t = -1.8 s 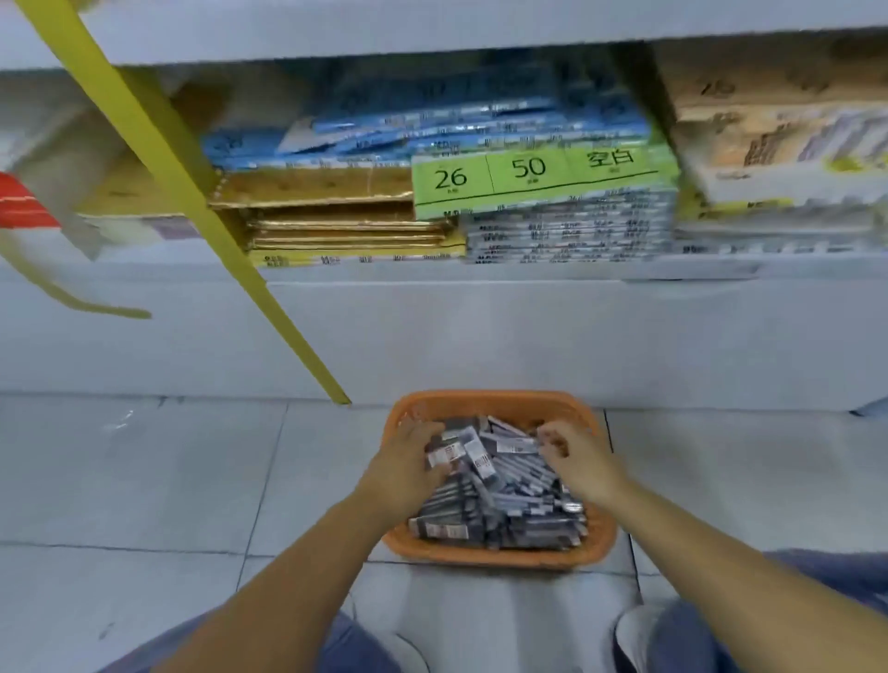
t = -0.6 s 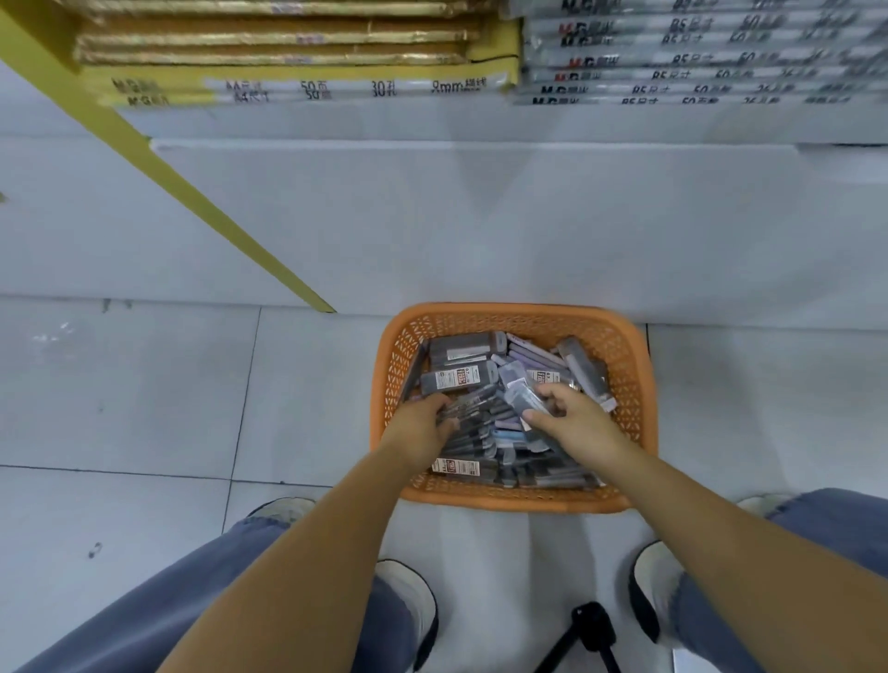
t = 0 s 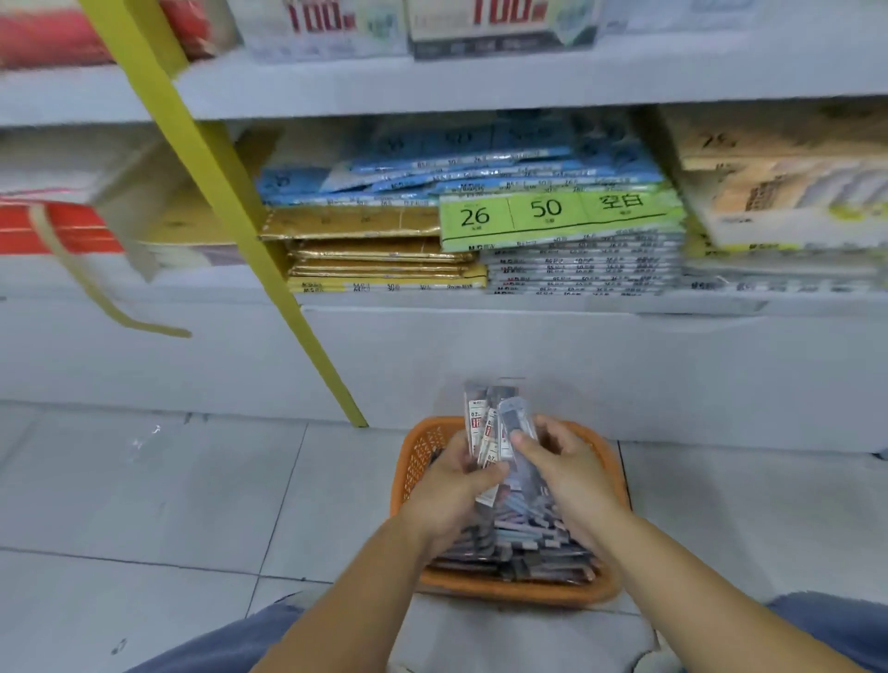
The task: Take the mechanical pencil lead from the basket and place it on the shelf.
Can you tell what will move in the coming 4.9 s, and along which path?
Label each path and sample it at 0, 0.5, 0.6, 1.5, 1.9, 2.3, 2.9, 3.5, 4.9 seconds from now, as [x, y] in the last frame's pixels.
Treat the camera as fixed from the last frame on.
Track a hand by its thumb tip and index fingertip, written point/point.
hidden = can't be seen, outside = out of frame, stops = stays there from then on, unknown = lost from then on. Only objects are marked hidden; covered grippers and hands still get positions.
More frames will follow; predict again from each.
bunch of pencil lead cases: [484, 433] [456, 238] [457, 189] [453, 149] [406, 102] [326, 8] outside [384, 1] outside
grey pencil lead case: [518, 441] [546, 276] [557, 207] [550, 141] [569, 11] outside outside outside outside
grey pencil lead case: hidden hidden hidden [495, 118] [442, 64] outside outside outside outside
left hand: [515, 463]/[507, 438] [512, 266]/[500, 204] [516, 226]/[498, 158] [510, 174]/[469, 114] [465, 134]/[432, 81] [393, 43]/outside [413, 32]/outside outside outside
right hand: [511, 433]/[510, 426] [504, 242]/[527, 170] [503, 197]/[555, 103] [566, 111]/[524, 73] outside outside outside outside outside

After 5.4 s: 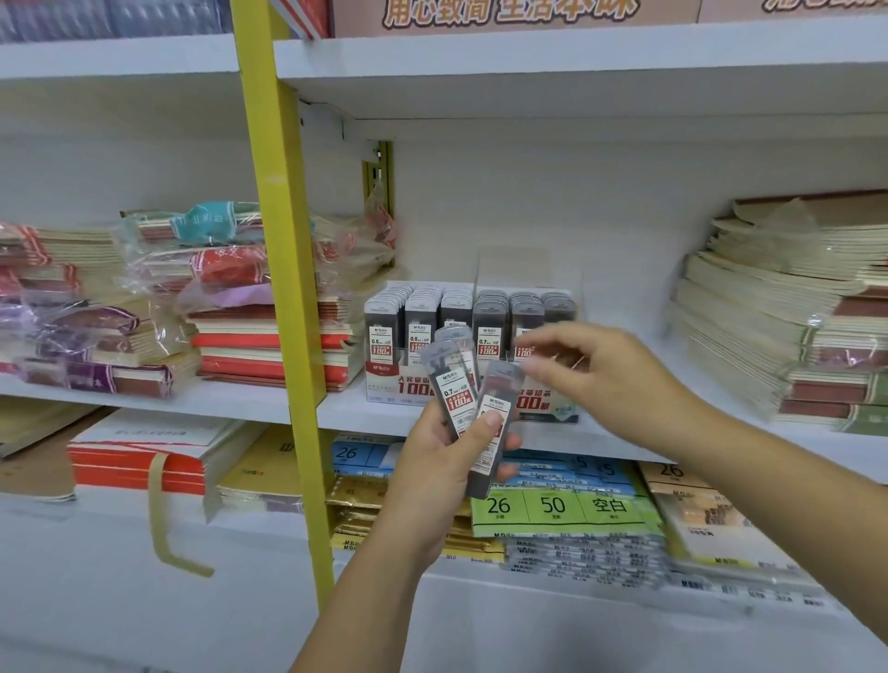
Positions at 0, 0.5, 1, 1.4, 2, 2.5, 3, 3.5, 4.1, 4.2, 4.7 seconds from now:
grey pencil lead case: [490, 427] [540, 400] [555, 326] [552, 322] [552, 322] hidden hidden hidden hidden hidden hidden
grey pencil lead case: [455, 393] [468, 411] [462, 402] [465, 403] [517, 398] [569, 310] [559, 336] hidden hidden hidden hidden
grey pencil lead case: hidden hidden hidden hidden [478, 393] [464, 395] [475, 395] [564, 315] [560, 337] stops
left hand: [498, 409]/[496, 379] [502, 423]/[501, 397] [469, 403]/[484, 384] [473, 407]/[485, 387] [480, 404]/[501, 392] [463, 395]/[484, 385] [475, 396]/[501, 394] [496, 387]/[487, 348] [506, 412]/[494, 346] [506, 411]/[493, 346] [493, 633]/[499, 589]
right hand: [520, 363]/[507, 342] [551, 367]/[546, 347] [560, 298]/[560, 273] [565, 294]/[560, 280] [531, 351]/[538, 336] [567, 281]/[577, 261] [565, 295]/[561, 279] [580, 285]/[577, 272] [558, 310]/[559, 304] [562, 308]/[555, 298] [592, 576]/[579, 570]

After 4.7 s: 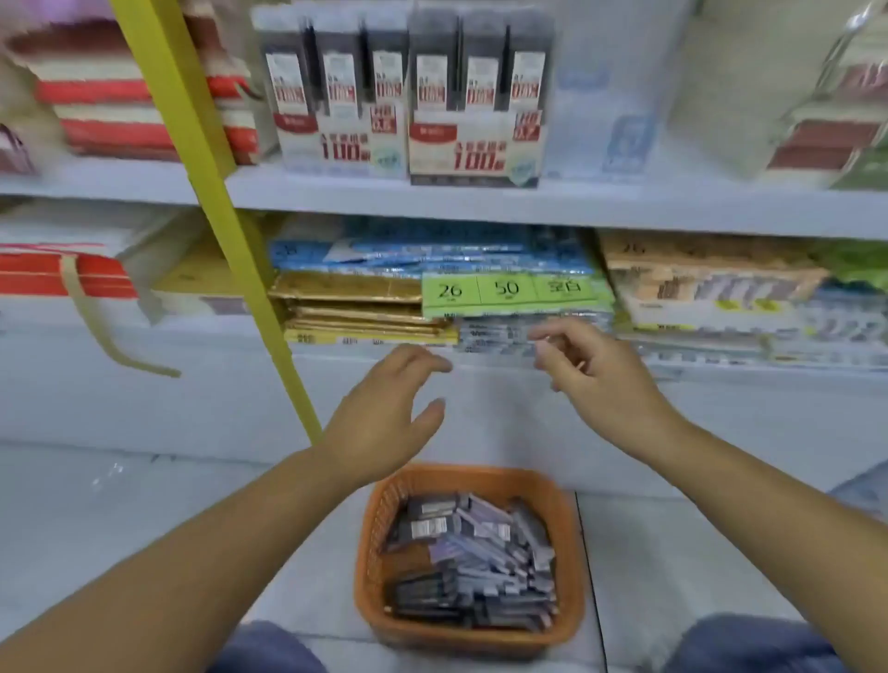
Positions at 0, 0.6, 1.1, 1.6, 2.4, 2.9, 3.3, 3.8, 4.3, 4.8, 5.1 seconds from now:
bunch of pencil lead cases: [433, 522] [433, 522] [444, 525] [443, 517] [432, 514] [437, 434] [420, 334] [396, 272] [387, 228] [205, 149] [200, 152]
white-capped pencil lead case: hidden hidden hidden [495, 541] [493, 528] [505, 423] [498, 304] [497, 280] [499, 228] outside [337, 63]
grey pencil lead case: hidden hidden hidden hidden hidden hidden hidden [439, 279] [430, 224] [249, 141] [248, 137]
grey pencil lead case: hidden hidden hidden hidden hidden [430, 445] [396, 341] [361, 291] [357, 254] [182, 184] [181, 186]
left hand: [441, 398]/[449, 365] [428, 550]/[418, 519] [437, 553]/[424, 507] [441, 535]/[431, 521] [440, 534]/[439, 523] [460, 462]/[458, 435] [460, 367]/[449, 336] [427, 310]/[413, 275] [423, 262]/[403, 230] [253, 176]/[218, 142] [252, 178]/[223, 149]
right hand: [537, 343]/[525, 338] [515, 545]/[515, 502] [503, 548]/[499, 526] [505, 550]/[507, 537] [502, 561]/[504, 529] [531, 458]/[517, 424] [508, 325]/[497, 293] [512, 259]/[509, 212] [533, 181]/[536, 155] outside [314, 31]/outside

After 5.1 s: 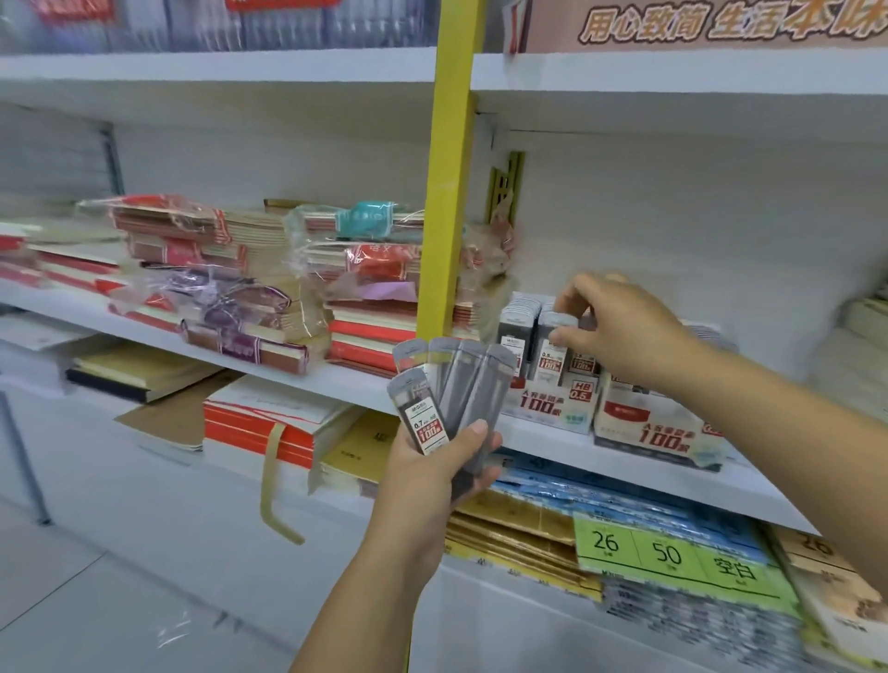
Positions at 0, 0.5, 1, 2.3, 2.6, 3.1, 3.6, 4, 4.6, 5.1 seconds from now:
bunch of pencil lead cases: [448, 402] [489, 419] [489, 423] [555, 413] [560, 417] [547, 423] [543, 431] [510, 414] [530, 419] [550, 441]
grey pencil lead case: [484, 397] [533, 410] [573, 420] [713, 379] [720, 382] stops
grey pencil lead case: hidden hidden hidden [588, 407] [596, 412] [624, 423] [618, 421] [672, 331] [629, 371] [644, 372]
grey pencil lead case: hidden hidden hidden hidden hidden [587, 411] [582, 399] [538, 406] [561, 414] [625, 433]
grey pencil lead case: hidden hidden hidden [537, 375] [545, 374] [551, 403] [544, 401] [504, 389] [527, 396] [570, 425]
grey pencil lead case: [426, 423] [464, 437] [471, 441] [538, 432] [541, 435] [526, 442] [531, 447] [493, 430] [512, 438] [540, 460]
left hand: [484, 431]/[459, 398] [530, 456]/[507, 415] [525, 454]/[500, 412] [587, 438]/[571, 409] [596, 445]/[575, 411] [585, 447]/[574, 420] [594, 465]/[581, 429] [544, 435]/[537, 409] [561, 443]/[550, 415] [599, 471]/[596, 446]
right hand: [545, 331]/[554, 309] [543, 391]/[538, 360] [592, 388]/[583, 354] [718, 348]/[710, 331] [713, 357]/[694, 333] [659, 379]/[660, 361] [655, 396]/[655, 359] [692, 303]/[703, 278] [641, 344]/[630, 314] [645, 397]/[639, 389]

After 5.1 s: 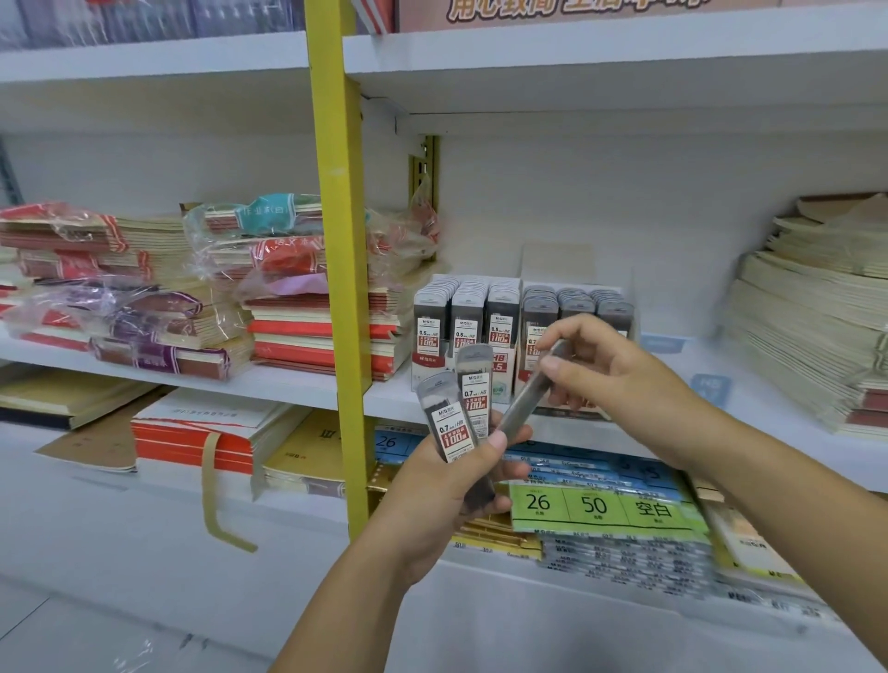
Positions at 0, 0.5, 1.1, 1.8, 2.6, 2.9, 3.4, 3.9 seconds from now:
bunch of pencil lead cases: [461, 412] [460, 414] [446, 401] [455, 405] hidden hidden hidden hidden
grey pencil lead case: [530, 395] [542, 406] [557, 312] [538, 342] [537, 351] hidden hidden hidden
grey pencil lead case: [475, 394] [470, 394] [452, 378] [464, 378] [586, 301] [560, 306] [538, 340] [538, 321]
grey pencil lead case: [452, 432] [459, 434] [439, 416] [448, 417] [458, 424] [462, 414] [466, 408] [509, 410]
left hand: [503, 433]/[506, 412] [511, 459]/[502, 426] [473, 406]/[478, 394] [479, 411]/[489, 401] [483, 416]/[480, 409] [479, 409]/[483, 396] [480, 410]/[485, 398] [522, 418]/[529, 407]
right hand: [541, 360]/[532, 352] [564, 367]/[556, 329] [576, 281]/[587, 252] [551, 316]/[543, 288] [606, 286]/[619, 259] [564, 288]/[563, 260] [545, 312]/[539, 296] [515, 382]/[501, 340]

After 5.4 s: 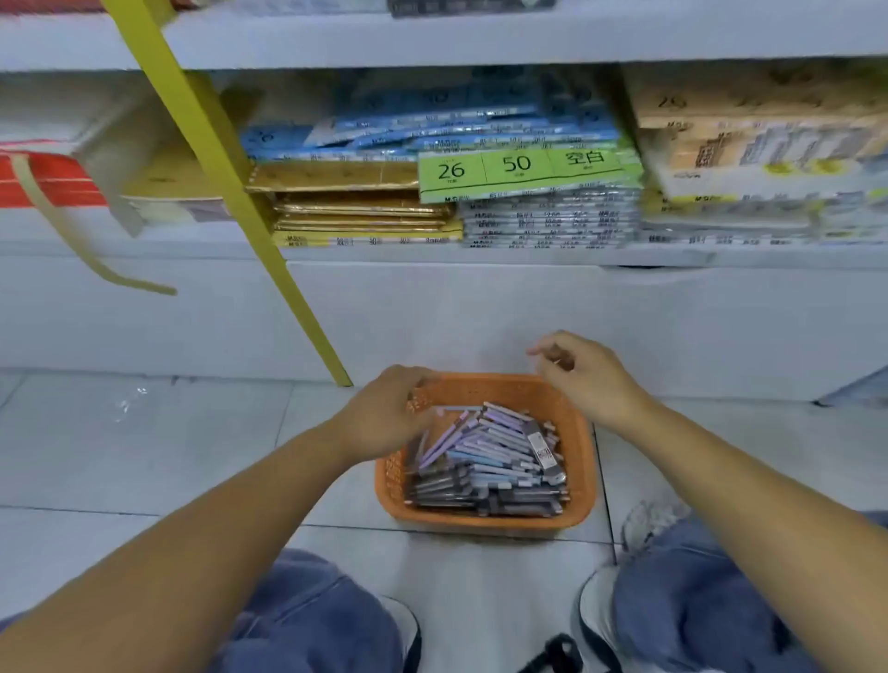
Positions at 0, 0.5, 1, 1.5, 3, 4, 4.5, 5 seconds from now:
bunch of pencil lead cases: [444, 488] [444, 488] [453, 471] [447, 466] [427, 243] [382, 111] [290, 5] outside
grey pencil lead case: hidden hidden [518, 478] [524, 481] [514, 276] [436, 152] outside outside
left hand: [439, 407]/[439, 373] [452, 513]/[442, 476] [453, 491]/[442, 477] [459, 480]/[443, 455] [485, 259]/[468, 242] [435, 119]/[426, 112] [327, 6]/[352, 34] outside/[357, 8]
right hand: [538, 361]/[526, 353] [516, 515]/[513, 480] [508, 486]/[515, 475] [510, 494]/[517, 474] [548, 271]/[528, 241] [460, 71]/[470, 29] outside outside

